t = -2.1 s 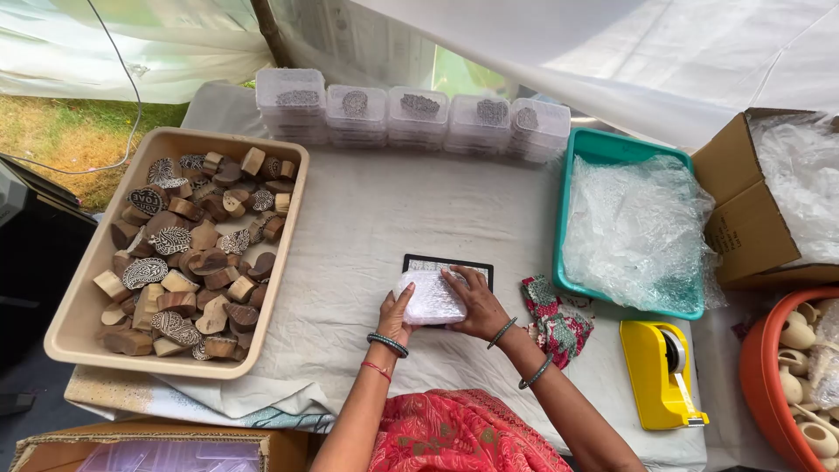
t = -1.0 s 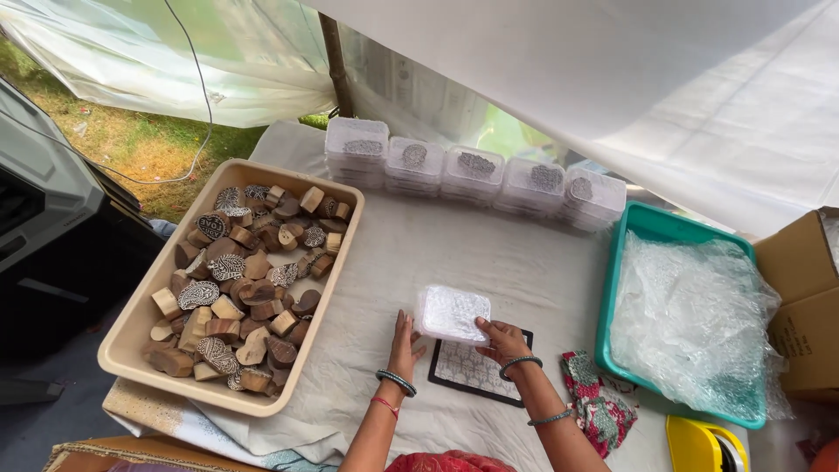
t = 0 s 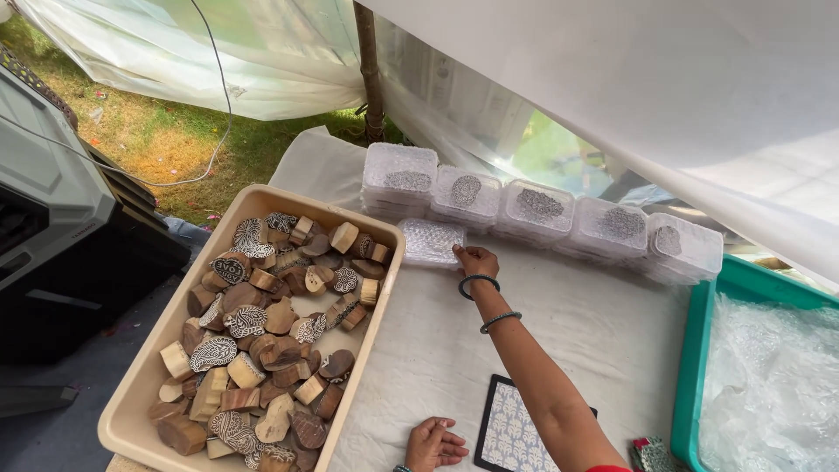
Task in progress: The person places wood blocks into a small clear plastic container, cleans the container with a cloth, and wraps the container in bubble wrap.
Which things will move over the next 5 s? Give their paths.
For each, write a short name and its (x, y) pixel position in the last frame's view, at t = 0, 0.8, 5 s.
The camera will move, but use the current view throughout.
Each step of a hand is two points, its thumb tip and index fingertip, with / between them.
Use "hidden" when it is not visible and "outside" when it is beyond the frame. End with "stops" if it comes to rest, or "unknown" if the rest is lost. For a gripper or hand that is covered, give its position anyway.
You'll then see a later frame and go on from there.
closed clear plastic container with wrapped block: (430, 244) (444, 245) (459, 276)
red patterned cloth: (653, 456) (653, 456) outside
right hand: (455, 244)/(464, 250) (438, 269)/(425, 247) outside

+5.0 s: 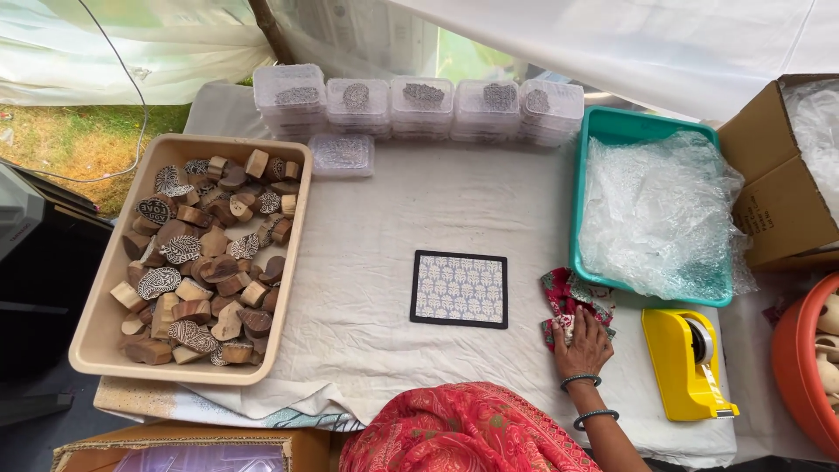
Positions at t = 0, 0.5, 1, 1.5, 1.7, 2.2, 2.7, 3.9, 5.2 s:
empty clear hinged plastic container: hidden hidden (470, 276) (464, 279) (488, 264) (482, 259) (478, 251) (481, 260) (451, 239)
red patterned cloth: (574, 304) (557, 305) (497, 284) (518, 262) (465, 266) (461, 277) (456, 285) (456, 318) (473, 275)
right hand: (557, 325)/(580, 307) (556, 307)/(563, 299) (487, 273)/(503, 251) (524, 252)/(529, 241) (457, 284)/(453, 259) (457, 286)/(456, 259) (464, 297)/(451, 277) (458, 313)/(449, 286) (464, 304)/(463, 260)

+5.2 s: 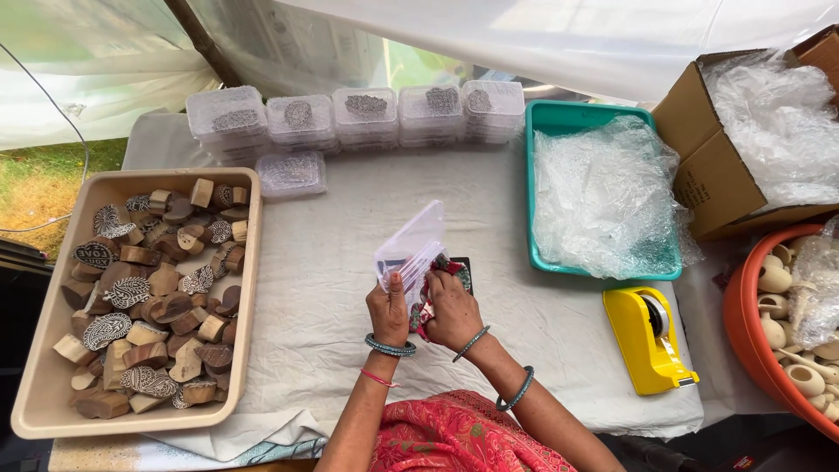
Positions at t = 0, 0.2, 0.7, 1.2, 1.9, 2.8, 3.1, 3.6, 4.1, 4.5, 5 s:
empty clear hinged plastic container: (412, 256) (408, 252) (376, 266) (402, 267) (443, 272) (407, 258) (448, 274) (441, 284) (433, 290) (417, 275) (438, 281)
red patterned cloth: (439, 288) (420, 336) (482, 291) (485, 266) (453, 284) (472, 318) (481, 250) (424, 317) (428, 318) (504, 280) (434, 273)
left hand: (395, 273)/(407, 269) (384, 268)/(403, 257) (351, 277)/(379, 268) (372, 272)/(403, 267) (418, 273)/(409, 246) (391, 273)/(391, 259) (422, 280)/(420, 251) (426, 283)/(418, 256) (409, 279)/(392, 249) (396, 268)/(396, 261) (431, 290)/(430, 283)
right hand: (433, 319)/(428, 274) (416, 336)/(403, 300) (475, 309)/(477, 288) (502, 261)/(505, 244) (461, 285)/(443, 278) (480, 312)/(478, 294) (489, 245)/(495, 234) (435, 319)/(434, 300) (429, 330)/(420, 307) (512, 260)/(512, 256) (440, 300)/(424, 269)

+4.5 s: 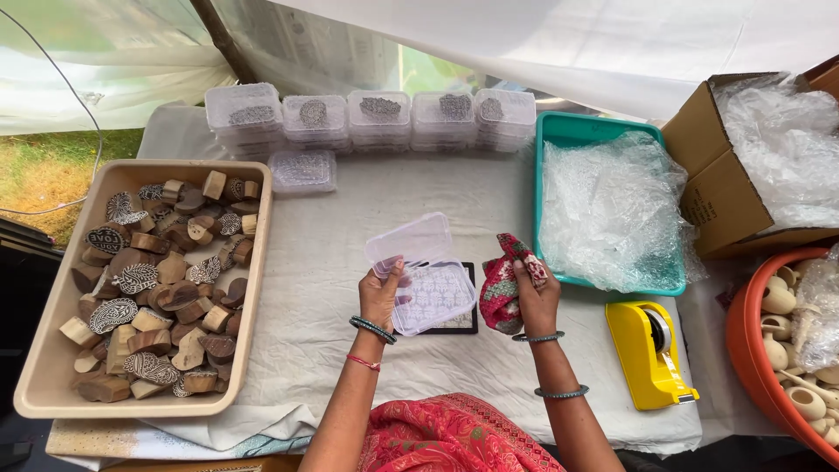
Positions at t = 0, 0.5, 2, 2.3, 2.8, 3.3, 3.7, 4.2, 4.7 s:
empty clear hinged plastic container: (422, 273) (443, 281) (422, 227) (406, 222) (402, 226) (438, 246) (454, 254) (424, 243) (443, 229)
red patterned cloth: (507, 283) (441, 271) (478, 235) (474, 256) (473, 272) (476, 256) (455, 278) (492, 267) (479, 258)
left hand: (402, 265)/(402, 258) (435, 289)/(434, 282) (385, 219)/(401, 228) (370, 231)/(389, 233) (376, 241)/(394, 241) (406, 237)/(420, 241) (421, 232)/(423, 226) (391, 234)/(397, 239) (439, 257)/(428, 244)
right hand: (516, 264)/(517, 260) (445, 298)/(430, 266) (481, 248)/(478, 238) (476, 276)/(479, 252) (462, 292)/(465, 274) (478, 275)/(470, 255) (464, 260)/(446, 251) (491, 291)/(492, 280) (455, 277)/(462, 268)

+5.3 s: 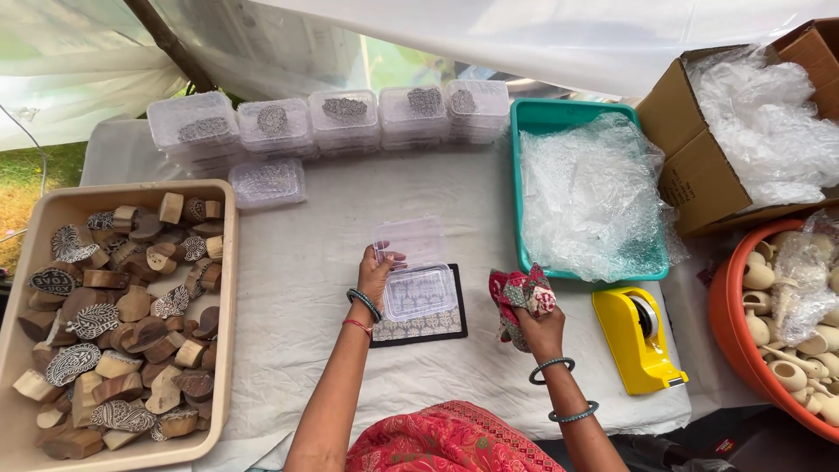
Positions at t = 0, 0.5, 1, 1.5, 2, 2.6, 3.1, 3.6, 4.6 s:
red patterned cloth: (520, 302) (522, 305) (515, 311) (526, 324) (526, 324) (526, 324) (526, 324) (526, 324) (522, 303)
heart-shaped carved wood block: hidden hidden hidden hidden hidden hidden hidden (298, 243) (333, 249)
left hand: (391, 255)/(388, 243) (386, 277)/(359, 258) (382, 302)/(372, 291) (390, 312)/(372, 297) (174, 302)/(163, 288) (206, 285)/(186, 266) (189, 263)/(176, 245) (222, 251)/(216, 243) (338, 263)/(322, 228)
right hand: (516, 305)/(521, 300) (516, 311)/(523, 308) (511, 331)/(528, 298) (419, 311)/(415, 280) (404, 308)/(399, 285) (404, 307)/(403, 287) (405, 308)/(407, 290) (404, 310)/(401, 288) (513, 325)/(520, 303)

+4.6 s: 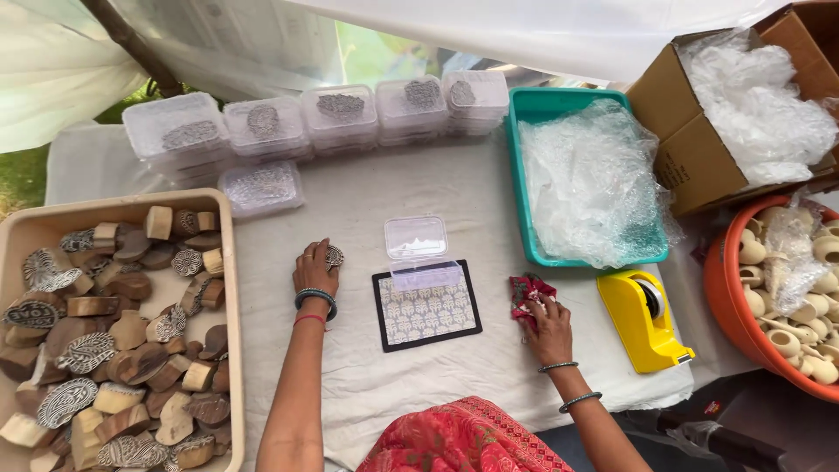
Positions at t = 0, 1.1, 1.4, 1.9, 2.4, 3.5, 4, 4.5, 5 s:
empty clear hinged plastic container: (421, 258) (421, 258) (421, 258) (421, 258) (421, 258) (421, 258) (416, 273) (420, 282) (420, 282)
red patterned cloth: (530, 299) (508, 308) (506, 339) (519, 301) (470, 278) (545, 304) stops
heart-shaped carved wood block: (332, 257) (480, 352) (495, 356) (498, 322) (452, 269) (460, 314) (463, 286) (429, 289) (421, 294)
left hand: (338, 271)/(319, 236) (494, 373)/(474, 320) (512, 378)/(494, 325) (493, 334)/(480, 295) (439, 278)/(431, 255) (454, 309)/(436, 292) (413, 292)/(399, 275) (412, 326)/(402, 315) (416, 327)/(402, 315)
right hand: (522, 321)/(528, 299) (514, 304)/(508, 291) (512, 332)/(503, 332) (520, 312)/(514, 308) (483, 283)/(479, 267) (497, 338)/(501, 286) (461, 306)/(462, 269) (431, 303)/(433, 274) (425, 309)/(426, 279)

